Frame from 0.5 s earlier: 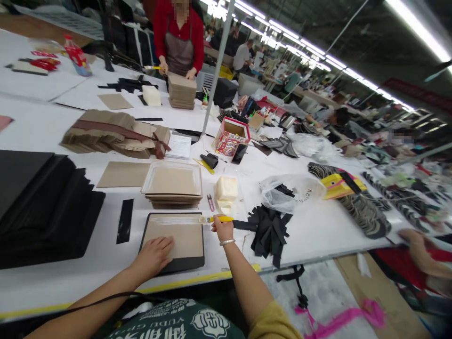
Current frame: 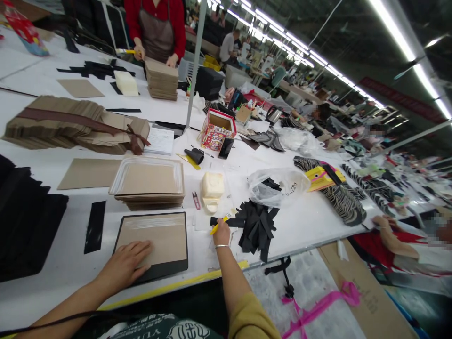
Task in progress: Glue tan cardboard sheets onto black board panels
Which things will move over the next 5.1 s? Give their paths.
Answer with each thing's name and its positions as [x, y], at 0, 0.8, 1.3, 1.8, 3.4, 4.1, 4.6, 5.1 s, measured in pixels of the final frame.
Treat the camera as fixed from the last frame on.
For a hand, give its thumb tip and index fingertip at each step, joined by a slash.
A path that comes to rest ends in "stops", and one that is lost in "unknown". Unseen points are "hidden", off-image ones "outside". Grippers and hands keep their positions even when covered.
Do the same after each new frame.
yellow-handled glue brush: [218, 225] [175, 251] [180, 232] [183, 217] [185, 228] [101, 251] [182, 240] [186, 240]
black fabric strip: [229, 222] [165, 242] [150, 231] [155, 218] [160, 219] [160, 219] hidden hidden
black board panel: outside outside outside outside outside [51, 238] [142, 246] [151, 246]
left hand: [147, 265]/[154, 248] [167, 242]/[170, 247] [126, 231]/[129, 234] [129, 219]/[122, 227] [2, 244]/[7, 228] unknown
right hand: [217, 226]/[218, 222] [169, 252]/[167, 248] [170, 235]/[174, 231] [176, 216]/[181, 213] [173, 229]/[177, 215] [70, 276]/[72, 259] [174, 240]/[180, 237] [179, 238]/[184, 235]

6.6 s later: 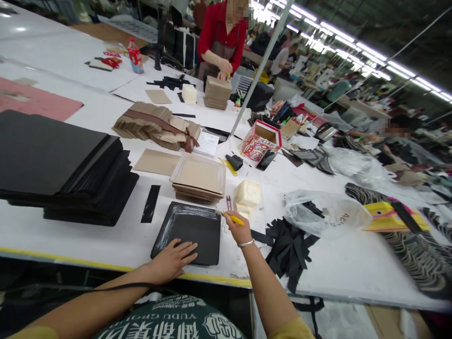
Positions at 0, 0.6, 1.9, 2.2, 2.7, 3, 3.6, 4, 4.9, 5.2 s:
yellow-handled glue brush: [232, 218] [239, 248] [243, 209] [239, 209] [228, 209] [230, 239] [224, 230] [222, 230] stops
tan cardboard sheet: [199, 173] [199, 173] [203, 173] [204, 168] [187, 185] [190, 230] [190, 226] stops
left hand: [184, 272]/[198, 256] [187, 251]/[196, 242] [205, 190]/[207, 182] [207, 179]/[205, 181] [174, 202]/[171, 188] [158, 228]/[160, 230] [164, 225]/[159, 234] stops
right hand: [227, 215]/[225, 214] [233, 244]/[230, 233] [239, 205]/[239, 201] [236, 205]/[234, 201] [218, 203]/[223, 202] [222, 236]/[224, 235] [217, 227]/[220, 227] stops

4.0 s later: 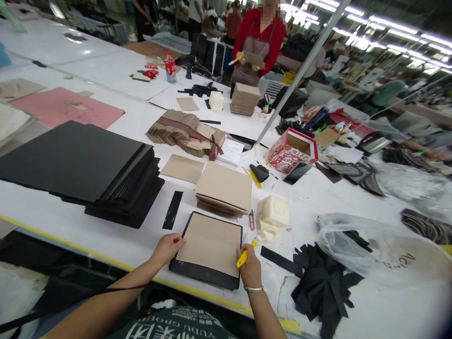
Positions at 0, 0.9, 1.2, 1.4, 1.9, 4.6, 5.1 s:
yellow-handled glue brush: [246, 254] [243, 253] [243, 252] [243, 252] [244, 253] [288, 253] [300, 255]
black board panel: [71, 158] [71, 158] [71, 158] [71, 158] [71, 158] hidden [213, 258]
right hand: [239, 250]/[241, 249] [241, 250]/[241, 248] [239, 249]/[240, 248] [239, 249]/[240, 249] [240, 251]/[240, 249] [283, 251]/[281, 248] [294, 248]/[291, 250]

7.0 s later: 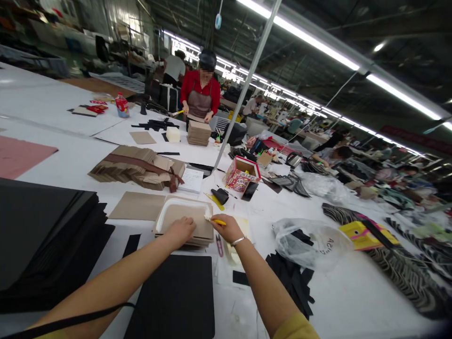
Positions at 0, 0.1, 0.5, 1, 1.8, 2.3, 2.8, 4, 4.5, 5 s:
yellow-handled glue brush: [216, 220] [219, 236] [249, 254] [226, 273] [218, 290] [214, 287] [213, 287] [212, 285] [217, 278] [177, 264]
tan cardboard sheet: [185, 218] [185, 218] [185, 211] [179, 246] [177, 291] stops
left hand: [192, 234]/[193, 231] [192, 234]/[193, 231] [185, 229]/[187, 231] [156, 282]/[153, 264] [138, 306]/[132, 321] [139, 303]/[130, 318] [140, 304]/[134, 319] [141, 303]/[131, 317] [143, 298]/[133, 307] [169, 316]/[176, 303]
right hand: [211, 225]/[211, 223] [212, 239]/[211, 236] [241, 249]/[238, 238] [214, 268]/[219, 269] [210, 286]/[214, 288] [208, 283]/[212, 285] [210, 285]/[210, 284] [210, 284]/[209, 282] [211, 279]/[217, 276] [170, 261]/[170, 262]

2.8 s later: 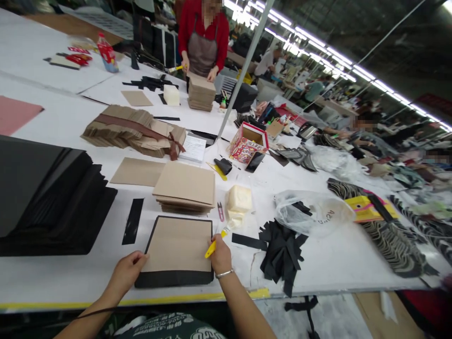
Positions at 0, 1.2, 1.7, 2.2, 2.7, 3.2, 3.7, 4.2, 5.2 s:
yellow-handled glue brush: [214, 245] [213, 243] [218, 238] [179, 224] [232, 232] [253, 252] [204, 226] [243, 245] [230, 254]
black fabric strip: [249, 242] [249, 242] [249, 242] [249, 242] [249, 242] [249, 242] [249, 242] [254, 244] [202, 258]
left hand: [148, 255]/[144, 265] [148, 254]/[140, 264] [149, 251]/[141, 257] [174, 265]/[180, 256] [172, 266]/[181, 255] [174, 264]/[182, 255] [174, 264]/[182, 254] [175, 264]/[182, 256] [195, 277]/[200, 262]
right hand: [212, 243]/[212, 242] [211, 242]/[210, 241] [212, 238]/[218, 236] [172, 221]/[172, 222] [227, 228]/[226, 231] [244, 241]/[240, 234] [200, 223]/[198, 224] [240, 244]/[243, 241] [216, 251]/[222, 243]

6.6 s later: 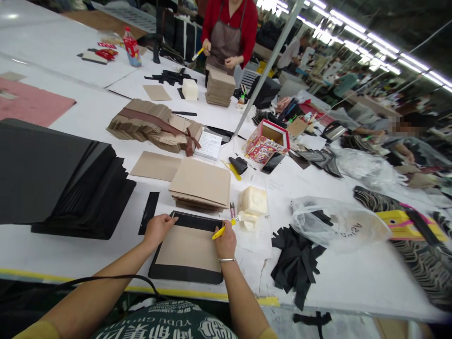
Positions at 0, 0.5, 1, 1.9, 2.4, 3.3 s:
yellow-handled glue brush: [222, 231] [222, 228] [205, 237] hidden hidden [76, 308]
black board panel: [32, 169] [32, 169] [32, 169] outside outside outside
left hand: [178, 218]/[171, 226] [176, 216]/[169, 225] [192, 247]/[195, 227] outside outside [29, 315]/outside
right hand: [219, 228]/[222, 222] [218, 227]/[223, 221] [207, 239]/[204, 230] [210, 228]/[213, 219] unknown

